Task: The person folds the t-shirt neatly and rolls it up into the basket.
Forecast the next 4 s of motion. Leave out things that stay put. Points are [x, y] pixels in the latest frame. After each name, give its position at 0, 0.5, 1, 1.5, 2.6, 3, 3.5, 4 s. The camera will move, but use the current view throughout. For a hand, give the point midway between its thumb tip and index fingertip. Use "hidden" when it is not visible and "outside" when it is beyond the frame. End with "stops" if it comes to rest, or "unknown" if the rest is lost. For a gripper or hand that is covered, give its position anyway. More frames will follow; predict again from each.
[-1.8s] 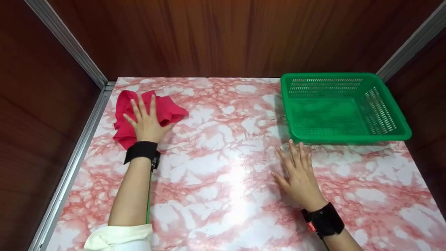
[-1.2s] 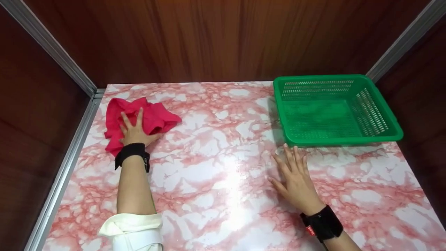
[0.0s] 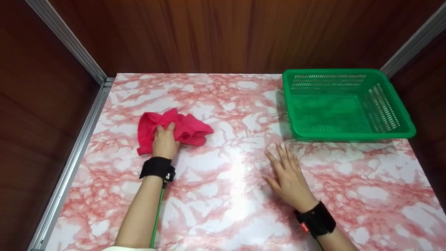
red t-shirt: [173, 130] [203, 136] [236, 150] [238, 158] [239, 154] [241, 150] [229, 136] [211, 138]
left hand: [180, 130] [208, 139] [247, 155] [202, 153] [201, 139] [188, 131] [157, 119] [132, 103]
right hand: [269, 162] [267, 165] [277, 165] [280, 164] [277, 139] [295, 117] [311, 98] [315, 96]

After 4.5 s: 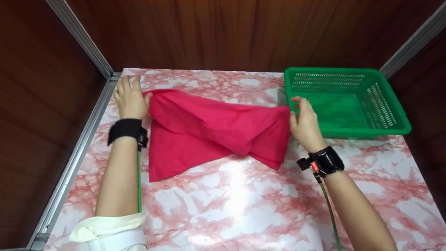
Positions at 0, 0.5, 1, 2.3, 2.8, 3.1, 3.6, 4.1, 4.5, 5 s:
red t-shirt: hidden [215, 128] [215, 128] [210, 130] [200, 136] [203, 138] [206, 144] stops

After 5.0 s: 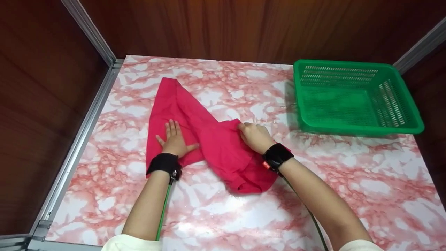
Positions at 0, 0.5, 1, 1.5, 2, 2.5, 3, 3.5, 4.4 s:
red t-shirt: [210, 137] [215, 131] [218, 120] [219, 113] [219, 121] [219, 121] [220, 117] stops
right hand: [244, 127] [258, 98] [280, 68] [287, 46] [266, 90] [263, 120] [271, 113] [281, 121] [286, 140]

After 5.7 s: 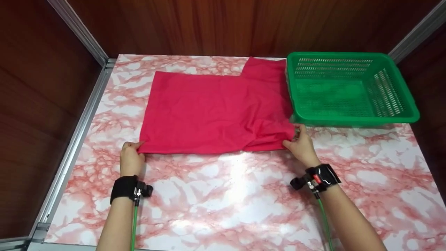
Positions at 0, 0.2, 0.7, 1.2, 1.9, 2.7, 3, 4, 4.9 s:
red t-shirt: [220, 113] [220, 114] [220, 121] [221, 124] [220, 126] [220, 116] [219, 119] [221, 121] [224, 124]
left hand: [145, 145] [145, 145] [144, 147] [144, 158] [139, 155] [143, 124] [145, 132] [168, 133] [144, 116]
right hand: [292, 132] [297, 135] [309, 155] [314, 182] [320, 166] [300, 105] [294, 125] [275, 135] [301, 116]

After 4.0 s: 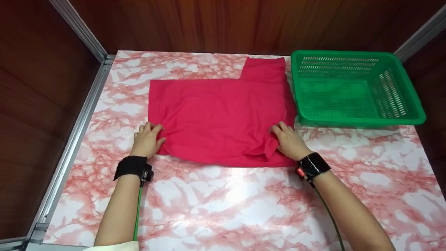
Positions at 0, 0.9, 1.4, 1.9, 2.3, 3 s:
red t-shirt: [223, 121] [226, 126] [230, 127] [234, 141] [227, 140] [222, 135]
left hand: [169, 132] [145, 116] [117, 107] [96, 114] [131, 111] [156, 101]
right hand: [277, 135] [306, 118] [337, 108] [360, 117] [316, 110] [295, 97]

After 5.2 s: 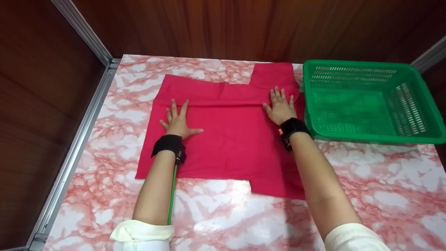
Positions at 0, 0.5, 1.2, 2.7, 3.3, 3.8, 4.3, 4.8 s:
left hand: [199, 113] [198, 116] [169, 154] [150, 169] [150, 168] [150, 168] [149, 171] [147, 172]
right hand: [271, 96] [269, 100] [316, 167] [303, 171] [312, 162] [312, 165] [314, 181] [309, 215]

